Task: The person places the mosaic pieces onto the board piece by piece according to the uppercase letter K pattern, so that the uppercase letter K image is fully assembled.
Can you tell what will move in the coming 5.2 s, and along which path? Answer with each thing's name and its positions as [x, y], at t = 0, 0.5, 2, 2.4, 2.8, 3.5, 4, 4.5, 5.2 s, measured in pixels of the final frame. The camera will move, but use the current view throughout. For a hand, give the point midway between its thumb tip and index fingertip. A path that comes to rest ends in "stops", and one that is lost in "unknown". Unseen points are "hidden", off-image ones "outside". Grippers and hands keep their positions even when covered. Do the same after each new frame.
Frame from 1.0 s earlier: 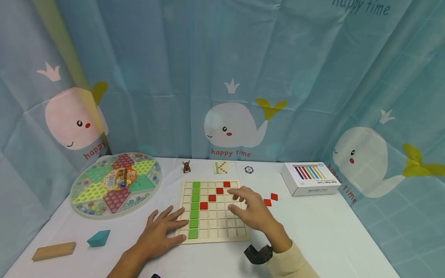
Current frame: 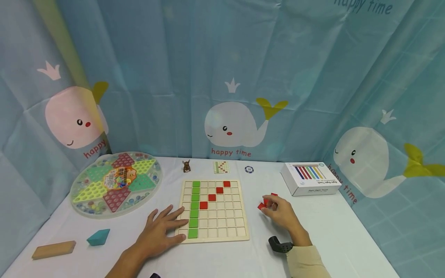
red square mosaic tile: [261, 206] [262, 207] [253, 197] [235, 195] [221, 194] [215, 208] [212, 213] stops
right hand: [259, 206] [258, 210] [248, 199] [231, 198] [215, 198] [209, 210] [207, 215] [207, 212] [241, 189]

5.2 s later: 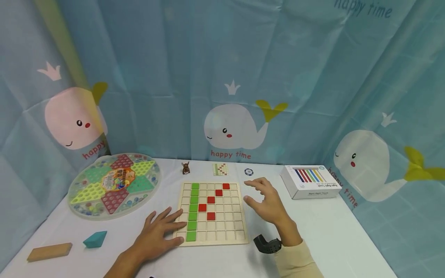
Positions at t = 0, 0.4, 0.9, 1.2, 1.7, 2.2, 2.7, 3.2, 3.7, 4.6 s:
red square mosaic tile: [266, 203] [266, 203] [266, 203] [266, 202] [270, 192] [262, 194] [240, 207] [225, 216] [221, 224] [221, 225]
right hand: [240, 191] [261, 194] [264, 202] [263, 203] [266, 194] [259, 196] [234, 210] [219, 220] [216, 227] [253, 192]

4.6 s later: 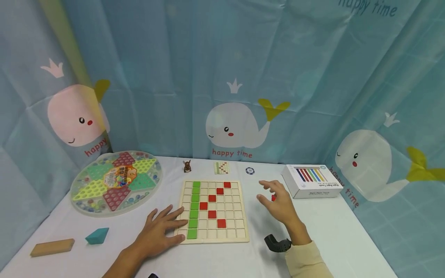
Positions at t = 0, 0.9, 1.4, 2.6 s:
red square mosaic tile: [274, 198] [275, 199] [278, 198] [250, 218]
right hand: [254, 191] [272, 201] [275, 201] [245, 222]

